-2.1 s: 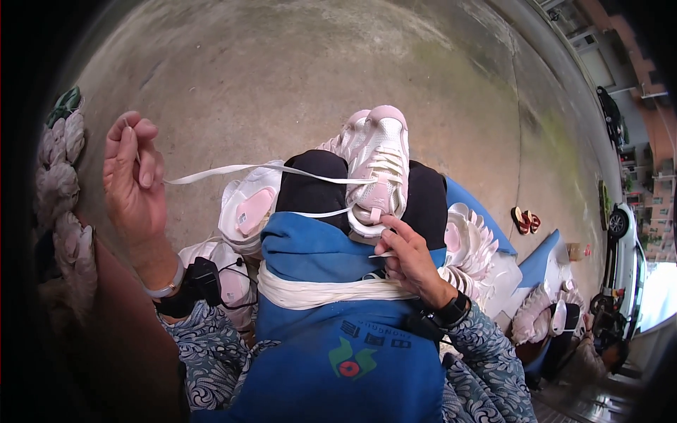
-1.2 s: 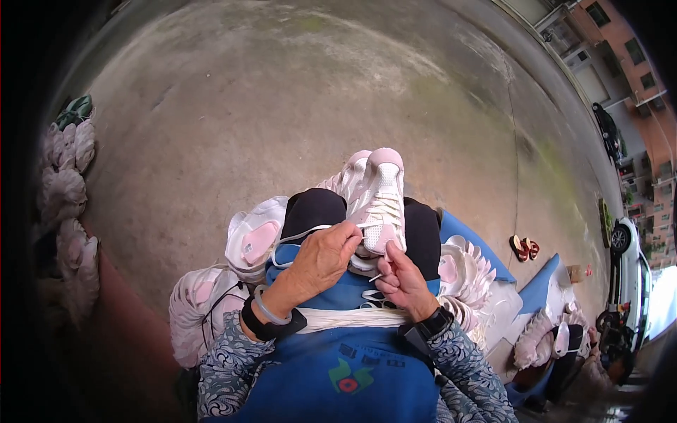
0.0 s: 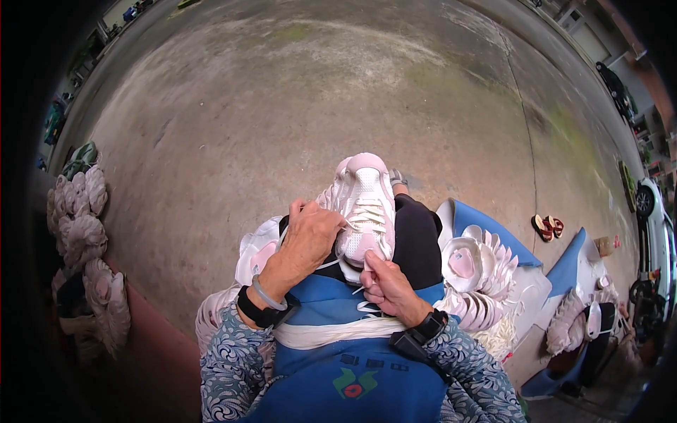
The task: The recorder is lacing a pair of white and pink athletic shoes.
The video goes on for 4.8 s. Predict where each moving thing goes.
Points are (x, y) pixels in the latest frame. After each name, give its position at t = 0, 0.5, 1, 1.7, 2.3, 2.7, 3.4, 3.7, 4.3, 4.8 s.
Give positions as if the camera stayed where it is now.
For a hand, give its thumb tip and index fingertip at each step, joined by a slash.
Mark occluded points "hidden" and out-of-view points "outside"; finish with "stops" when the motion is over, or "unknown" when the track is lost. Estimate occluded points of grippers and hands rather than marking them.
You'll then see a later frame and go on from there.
white shoelace: (365, 218) (361, 219) (360, 217) (363, 211) (371, 225) (369, 247) (367, 242) (369, 240) (372, 238) (374, 234)
left hand: (339, 229)/(341, 226) (342, 236)/(342, 228) (341, 243)/(342, 224) (337, 239)/(335, 227) (360, 260)/(367, 246) (460, 378)/(469, 374) (348, 269)/(351, 258) (346, 257)/(354, 259) (348, 242)/(368, 235) (349, 248)/(365, 241)
right hand: (368, 251)/(368, 274) (366, 270)/(359, 286) (356, 243)/(358, 236) (342, 232)/(348, 232) (397, 299)/(395, 300) (378, 279)/(375, 290) (384, 281)/(387, 284) (389, 278)/(392, 271) (397, 266)/(392, 274) (418, 266)/(410, 279)

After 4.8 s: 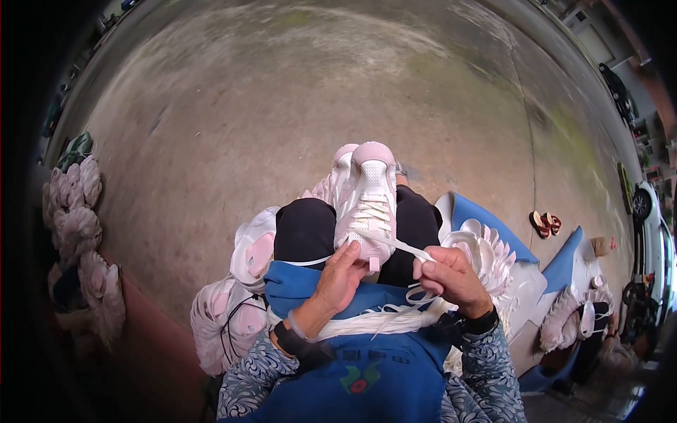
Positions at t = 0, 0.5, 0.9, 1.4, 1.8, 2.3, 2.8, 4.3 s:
white shoelace: (379, 229) (378, 228) (365, 236) (365, 239) (375, 230) (369, 223) (368, 215) (371, 209)
left hand: (350, 241)/(366, 234) (341, 244)/(359, 241) (341, 261)/(364, 274) (333, 299)/(346, 316) (164, 238)/(183, 242) (284, 218)/(286, 214) (349, 227)/(348, 222) (346, 189)/(342, 184)
right hand: (424, 264)/(414, 277) (361, 346)/(372, 336) (356, 373)/(355, 358) (367, 262)/(360, 247) (485, 203)/(465, 205) (413, 230)/(413, 225) (389, 237)/(392, 229) (402, 213)/(409, 205)

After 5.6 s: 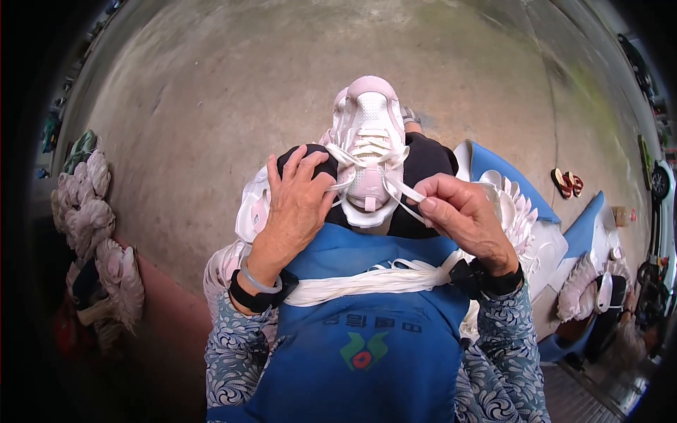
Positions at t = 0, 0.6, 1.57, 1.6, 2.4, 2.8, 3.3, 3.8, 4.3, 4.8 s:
white and pink shoe upper: (372, 151) (374, 154) (358, 152) (359, 151) (371, 151) stops
left hand: (330, 193)/(328, 182) (359, 244)/(360, 250) (404, 289)/(401, 273) (402, 291)/(404, 272) (284, 197)/(293, 224) (239, 173)/(245, 195) (193, 158)/(206, 150) (334, 215)/(338, 202) (336, 204)/(334, 198) (332, 182)/(332, 178)
right hand: (422, 200)/(414, 203) (291, 343)/(291, 333) (381, 205)/(371, 221) (382, 208)/(372, 223) (439, 191)/(430, 211) (453, 184)/(448, 196) (464, 180)/(456, 177) (447, 226)/(435, 208) (415, 198)/(415, 189) (406, 185)/(409, 179)

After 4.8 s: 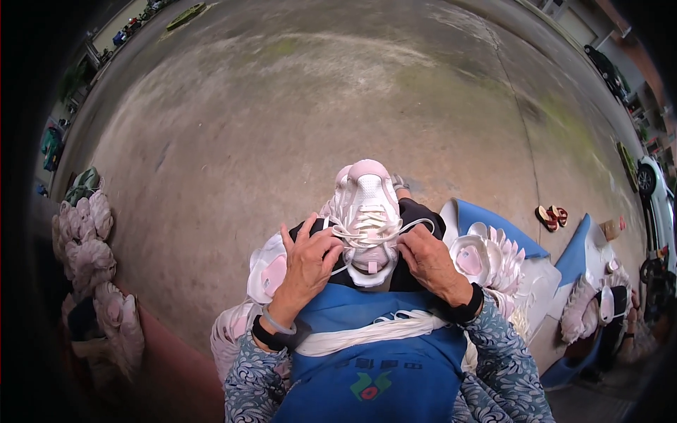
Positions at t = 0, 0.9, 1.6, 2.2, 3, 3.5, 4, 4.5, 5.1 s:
white and pink shoe upper: (371, 222) (372, 222) (374, 220) (372, 223) (365, 199) (377, 188) (375, 189) (371, 212) (374, 215)
left hand: (339, 250)/(338, 247) (343, 246)/(340, 245) (347, 239)/(343, 238) (348, 248)/(346, 245) (350, 250)/(349, 233) (348, 235)/(345, 221) (355, 237)/(351, 224) (350, 242)/(346, 233) (347, 248)/(345, 241)
right hand: (401, 248)/(403, 243) (401, 247)/(403, 244) (399, 241)/(402, 240) (392, 248)/(396, 245) (386, 235)/(392, 229) (379, 247)/(378, 231) (383, 242)/(378, 230) (394, 213)/(397, 206) (356, 251)/(359, 246)

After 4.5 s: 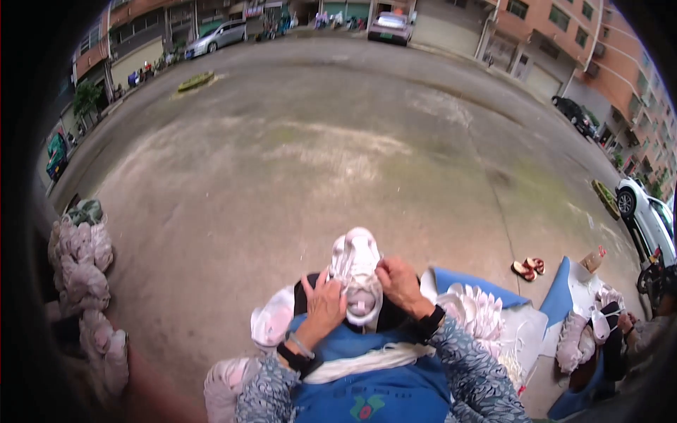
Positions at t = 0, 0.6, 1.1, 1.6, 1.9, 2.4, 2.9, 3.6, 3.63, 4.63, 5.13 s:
white and pink shoe upper: (360, 275) (361, 275) (360, 277) (356, 275) (359, 277) (357, 278) (359, 283) (281, 272) (278, 273) (280, 303) (280, 303)
white shoelace: (360, 277) (364, 284) (363, 281) (346, 281) (346, 279) (354, 278) (342, 276) hidden hidden hidden hidden
left hand: (344, 297)/(340, 290) (342, 301)/(340, 295) (342, 282)/(337, 275) (358, 326)/(355, 324) (360, 326)/(358, 321) (363, 332)/(363, 318) (358, 321)/(351, 313) (247, 291)/(251, 293) (243, 291)/(248, 293) (293, 310)/(288, 303) (332, 305)/(326, 299)
right hand: (377, 272)/(380, 267) (348, 303)/(351, 300) (389, 274)/(393, 275) (358, 288)/(364, 287) (359, 282)/(362, 282) (365, 264)/(367, 266) (390, 277)/(388, 275) (365, 299)/(370, 276) (365, 298)/(371, 276) (369, 287)/(375, 280) (354, 279)/(367, 282)

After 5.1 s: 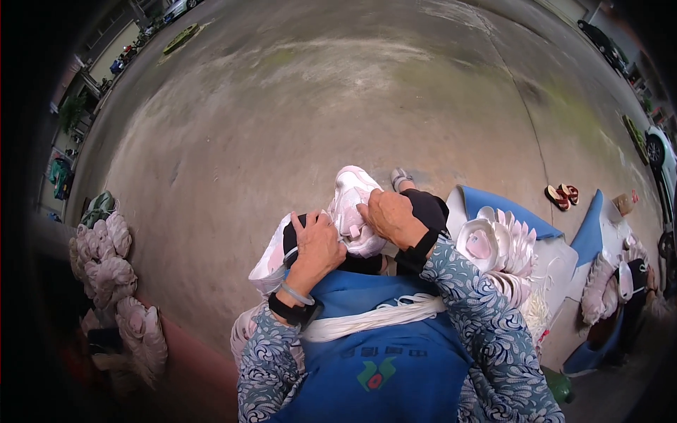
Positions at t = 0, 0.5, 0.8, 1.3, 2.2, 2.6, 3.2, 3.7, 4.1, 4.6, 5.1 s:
white and pink shoe upper: (358, 211) (367, 221) (366, 224) (365, 223) (370, 210) (362, 214) (372, 206) (370, 199) (375, 198) stops
left hand: (338, 242)/(331, 236) (348, 256)/(342, 254) (350, 263)/(345, 265) (348, 267)/(344, 269) (353, 263)/(350, 261) (346, 262)/(343, 254) (368, 257)/(370, 226) (377, 258)/(374, 227) (374, 257)/(383, 234) (378, 261)/(383, 237) (378, 260)/(371, 228)
right hand: (361, 210)/(378, 210) (384, 250)/(391, 247) (385, 246)/(391, 245) (382, 253)/(387, 248) (391, 242)/(397, 235) (375, 244)/(379, 236) (379, 231)/(381, 211) (377, 226)/(387, 212) (380, 228)/(388, 218) (380, 232)/(385, 218) (382, 236)/(387, 218)

